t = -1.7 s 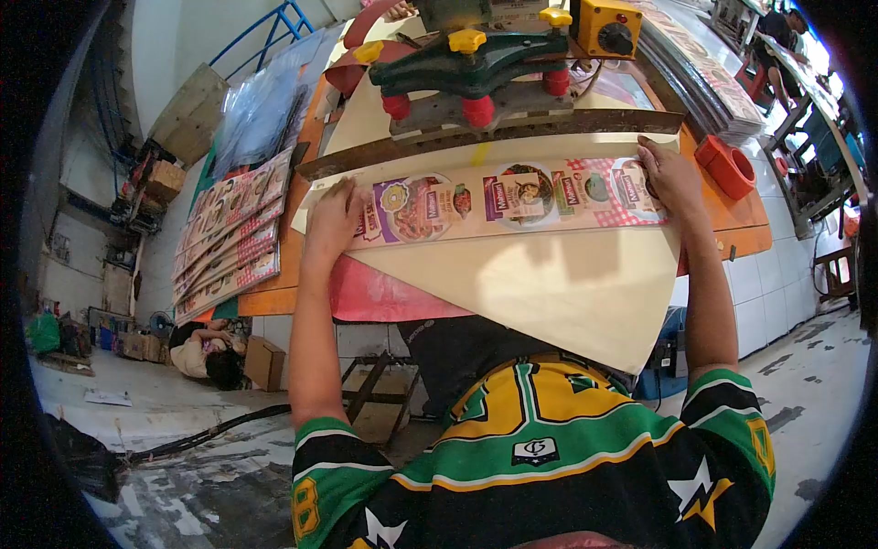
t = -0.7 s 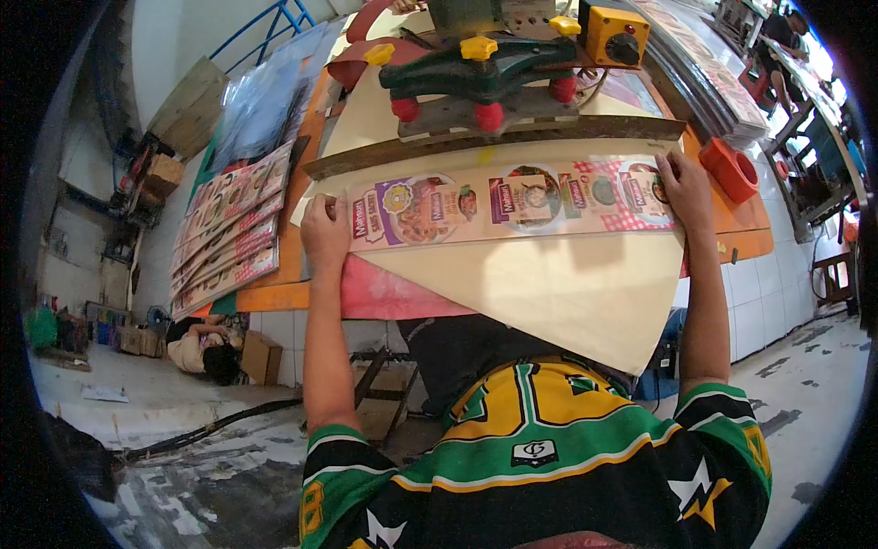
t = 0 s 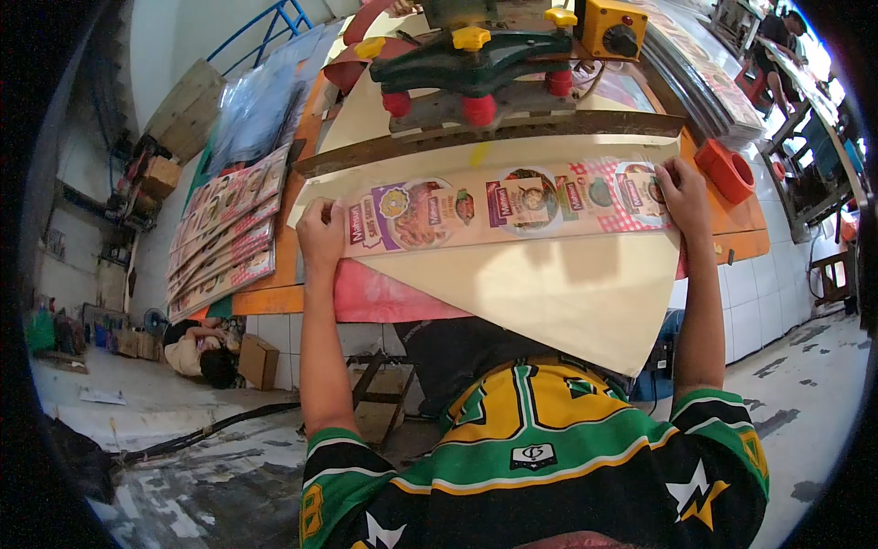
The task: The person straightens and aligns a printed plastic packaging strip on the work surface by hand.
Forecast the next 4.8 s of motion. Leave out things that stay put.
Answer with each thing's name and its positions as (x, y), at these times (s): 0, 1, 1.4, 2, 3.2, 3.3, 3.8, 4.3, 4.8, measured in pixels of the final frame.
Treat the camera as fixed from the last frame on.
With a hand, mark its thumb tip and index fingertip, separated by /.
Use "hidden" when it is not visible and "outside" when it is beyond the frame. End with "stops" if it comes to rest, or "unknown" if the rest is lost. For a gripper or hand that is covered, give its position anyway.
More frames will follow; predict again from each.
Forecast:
left hand: (339, 202)/(334, 208) (291, 212)/(284, 203) (288, 215)/(276, 205) (284, 218)/(277, 219) (291, 215)/(294, 226) (291, 213)/(294, 225) (293, 213)/(294, 227) (286, 208)/(290, 220) (294, 212)/(292, 223)

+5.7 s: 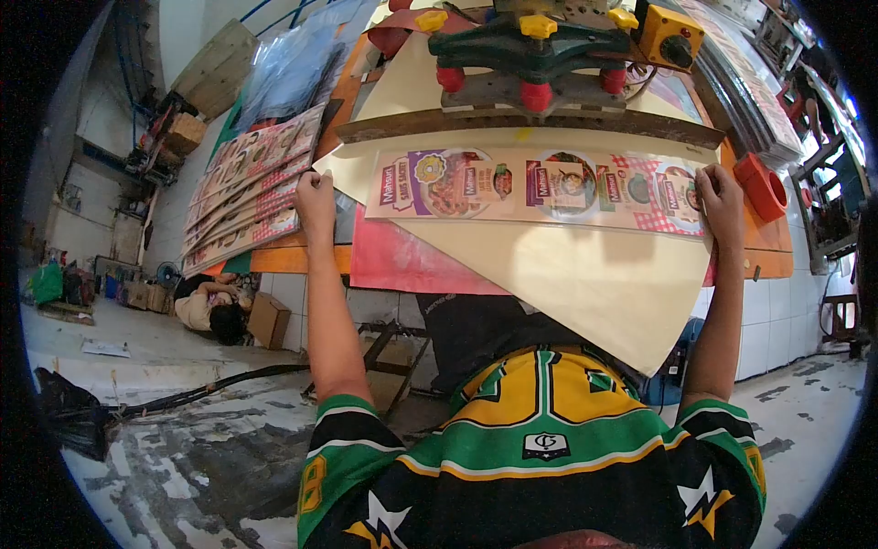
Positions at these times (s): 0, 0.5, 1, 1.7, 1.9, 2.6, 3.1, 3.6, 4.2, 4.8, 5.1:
left hand: (327, 172)/(322, 182) (325, 172)/(319, 180) (329, 173)/(317, 183) (330, 174)/(317, 181) (330, 173)/(317, 180) (309, 177)/(306, 178) (351, 195)/(339, 173) (356, 227)/(352, 202) (356, 178)/(351, 161) (350, 161)/(347, 157) (349, 91)/(347, 86)

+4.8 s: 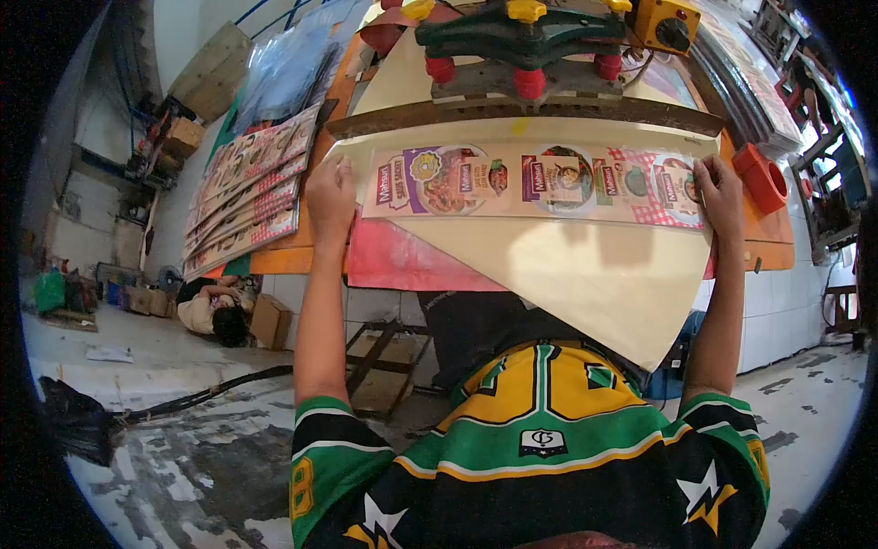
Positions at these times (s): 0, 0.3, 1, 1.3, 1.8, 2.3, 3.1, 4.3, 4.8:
printed plastic packaging strip: (534, 183) (536, 185) (536, 183) (537, 182) (551, 179) (552, 175) (554, 173) (554, 156) (553, 158)
left hand: (345, 161)/(342, 158) (342, 92)/(340, 87) (411, 77)/(400, 81) (401, 79)/(395, 75) (370, 188)/(361, 181) (369, 188)/(366, 176) (370, 181)/(373, 159) (379, 160)/(378, 147) (382, 158)/(379, 149)
right hand: (699, 163)/(704, 175) (700, 163)/(704, 174) (701, 165)/(704, 173) (702, 167)/(705, 174) (698, 172)/(698, 171) (697, 169)/(697, 160) (697, 167)/(695, 158) stops

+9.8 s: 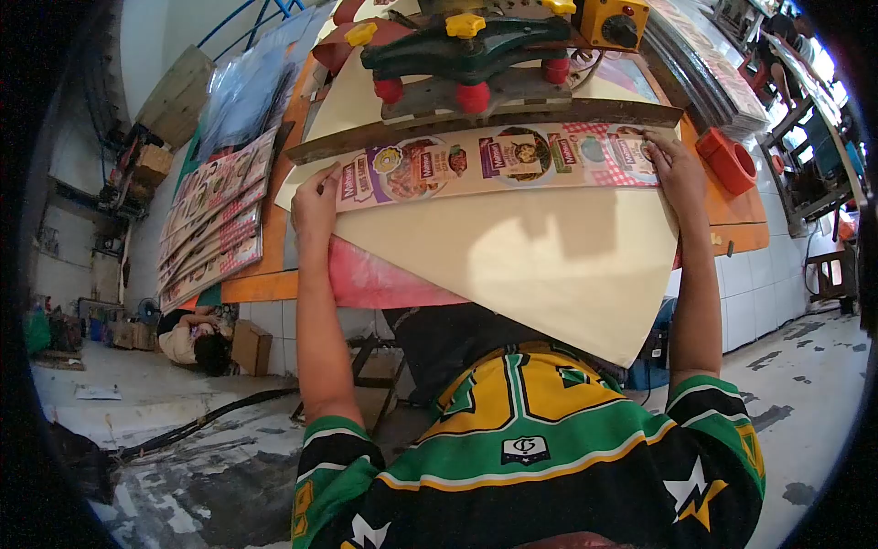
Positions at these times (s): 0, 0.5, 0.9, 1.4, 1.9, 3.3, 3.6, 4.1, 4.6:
left hand: (338, 169)/(333, 168) (337, 170)/(333, 168) (337, 171)/(334, 165) (338, 170)/(334, 165) (337, 170)/(334, 166) (365, 160)/(327, 130) (363, 160)/(324, 132) (364, 160)/(324, 134) (358, 156)/(323, 126)

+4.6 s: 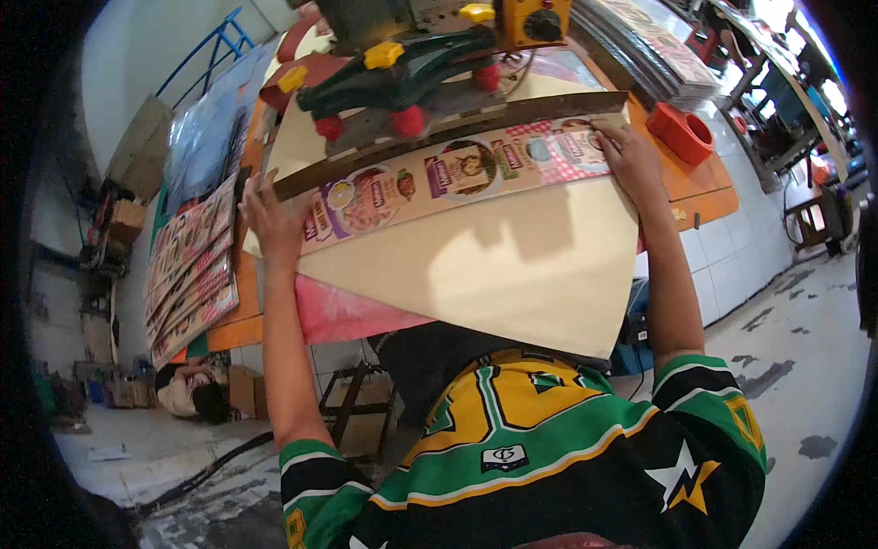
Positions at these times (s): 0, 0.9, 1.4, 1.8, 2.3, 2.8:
left hand: (311, 194)/(274, 171) (307, 268)/(299, 258) stops
right hand: (600, 136)/(598, 125) (617, 155)/(619, 153) stops

